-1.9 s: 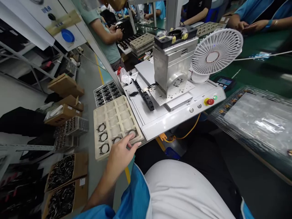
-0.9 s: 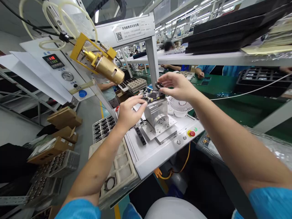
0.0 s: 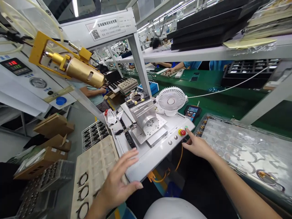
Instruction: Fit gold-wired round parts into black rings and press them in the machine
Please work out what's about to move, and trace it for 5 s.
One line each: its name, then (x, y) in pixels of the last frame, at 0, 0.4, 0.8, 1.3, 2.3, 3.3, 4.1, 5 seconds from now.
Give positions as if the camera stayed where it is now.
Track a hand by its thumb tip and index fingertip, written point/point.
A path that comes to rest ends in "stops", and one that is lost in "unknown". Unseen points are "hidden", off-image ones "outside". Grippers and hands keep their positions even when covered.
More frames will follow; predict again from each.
black ring: (174, 137) (184, 151) (172, 174) (170, 181) (161, 190) (168, 191) (169, 192) (160, 182)
gold-wired round part: hidden hidden outside outside (160, 164) (158, 164) (166, 165) (160, 178)
left hand: (141, 182)/(140, 159) (166, 183)/(166, 171) (173, 180)/(171, 165) (171, 186)/(169, 172) (159, 204)/(159, 164) (174, 206)/(161, 168) (175, 209)/(169, 172) (165, 196)/(157, 173)
right hand: (184, 143)/(185, 128) (180, 154)/(180, 138) (172, 190)/(170, 160) outside (166, 164)/(161, 162) (160, 164)/(160, 163) (165, 167)/(170, 168) (160, 184)/(166, 176)

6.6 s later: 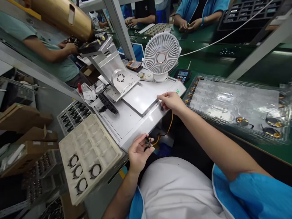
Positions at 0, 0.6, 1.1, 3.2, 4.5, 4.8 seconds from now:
black ring: hidden hidden hidden (103, 47) (179, 104) (178, 104)
black ring: (73, 161) (73, 161) (73, 161) (78, 162) (109, 53) (109, 52)
left hand: (153, 148)/(145, 135) (156, 146)/(141, 130) (156, 146)/(142, 131) (79, 160)/(83, 158) (121, 76)/(111, 53) (127, 134)/(124, 122)
right hand: (158, 96)/(161, 98) (148, 144)/(157, 144) (148, 145)/(158, 144) (192, 76)/(186, 75) (175, 105)/(174, 95) (175, 106)/(173, 95)

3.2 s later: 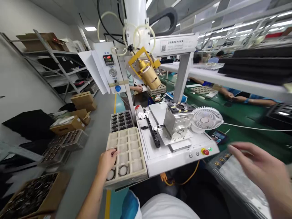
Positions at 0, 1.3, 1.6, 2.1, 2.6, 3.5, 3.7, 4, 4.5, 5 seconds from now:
black ring: (180, 107) (209, 160) (208, 160) (193, 170) (186, 173) (183, 178) (182, 176) (178, 168) (180, 174) (187, 182)
black ring: (114, 153) (177, 106) (177, 106) hidden hidden hidden hidden hidden hidden hidden
gold-wired round part: outside outside outside outside outside (187, 160) (184, 159) (181, 156) (176, 153) (187, 162)
left hand: (116, 152)/(117, 153) (181, 123)/(180, 109) (166, 157)/(168, 148) (191, 174)/(189, 164) (187, 176)/(185, 167) (184, 185)/(184, 163) (183, 183)/(181, 160) (179, 171)/(180, 156) (183, 186)/(175, 154) (191, 198)/(185, 163)
right hand: (231, 149)/(227, 146) (205, 159)/(206, 149) (205, 160)/(204, 148) (190, 180)/(192, 163) outside (192, 160)/(188, 155) (189, 158)/(185, 156) (185, 158)/(186, 162) (189, 145)/(195, 150) (190, 156)/(188, 160)

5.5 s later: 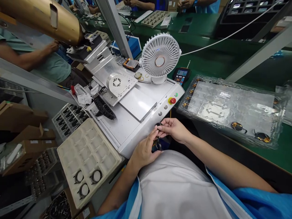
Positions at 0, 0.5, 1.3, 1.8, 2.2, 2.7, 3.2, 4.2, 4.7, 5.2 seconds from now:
black ring: (158, 145) (150, 139) (150, 142) (150, 141) (147, 138) (147, 138) (150, 135) hidden hidden hidden
gold-wired round part: (158, 127) (152, 139) (152, 140) (151, 140) (148, 137) (146, 139) (148, 136) hidden hidden hidden
left hand: (162, 152)/(159, 131) (153, 148)/(145, 132) (157, 151)/(146, 135) (156, 149)/(145, 136) (153, 144)/(144, 133) (153, 145)/(140, 128) (154, 142)/(140, 127) (155, 151)/(154, 143) (111, 174)/(105, 182) (103, 175)/(102, 185)
right hand: (157, 128)/(160, 128) (149, 141)/(157, 137) (150, 143)/(156, 136) (146, 144)/(155, 140) (143, 140)/(153, 138) (154, 99)/(161, 102) (147, 139)/(153, 139) unknown

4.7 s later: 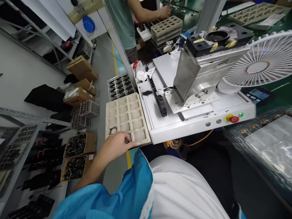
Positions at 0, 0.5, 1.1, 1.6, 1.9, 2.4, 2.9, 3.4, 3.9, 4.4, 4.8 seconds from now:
black ring: (216, 37) (216, 37) outside (250, 125) (255, 134) (226, 127) (208, 143) (199, 145) (196, 149) (199, 154) (186, 150)
black ring: (126, 138) (126, 139) (125, 136) (199, 32) (210, 39) (210, 34) (210, 34) hidden hidden hidden hidden
gold-wired round part: outside outside outside outside outside outside outside outside outside (215, 144) (198, 139)
left hand: (139, 143)/(131, 145) (131, 140)/(127, 146) (127, 136)/(125, 142) (208, 34)/(196, 47) (226, 37)/(203, 49) (199, 84)/(207, 46) (194, 147)/(193, 136) (200, 150)/(199, 138) (199, 153)/(196, 142) (197, 161)/(205, 137) (185, 162)/(195, 137)

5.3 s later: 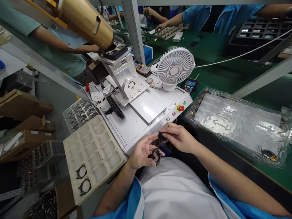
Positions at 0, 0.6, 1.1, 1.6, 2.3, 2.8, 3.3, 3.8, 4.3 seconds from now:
black ring: (155, 156) (154, 150) (167, 153) (165, 151) (158, 143) (159, 144) (156, 143) (158, 143) (153, 143)
gold-wired round part: (162, 136) (155, 129) (161, 126) (164, 131) (159, 143) (158, 145) (156, 144) (158, 143) (153, 143)
left hand: (156, 167)/(159, 135) (154, 160)/(152, 131) (171, 161)/(165, 134) (169, 160)/(165, 137) (160, 153)/(154, 136) (161, 155)/(153, 138) (160, 153)/(152, 138) (161, 151)/(154, 138) (158, 151)/(148, 134)
right hand: (164, 134)/(158, 135) (163, 105)/(167, 104) (160, 131)/(157, 127) (162, 134)/(163, 132) (158, 146)/(164, 141) (159, 147)/(162, 138) (154, 146)/(160, 140) (155, 144)/(162, 144) (163, 104)/(169, 107)

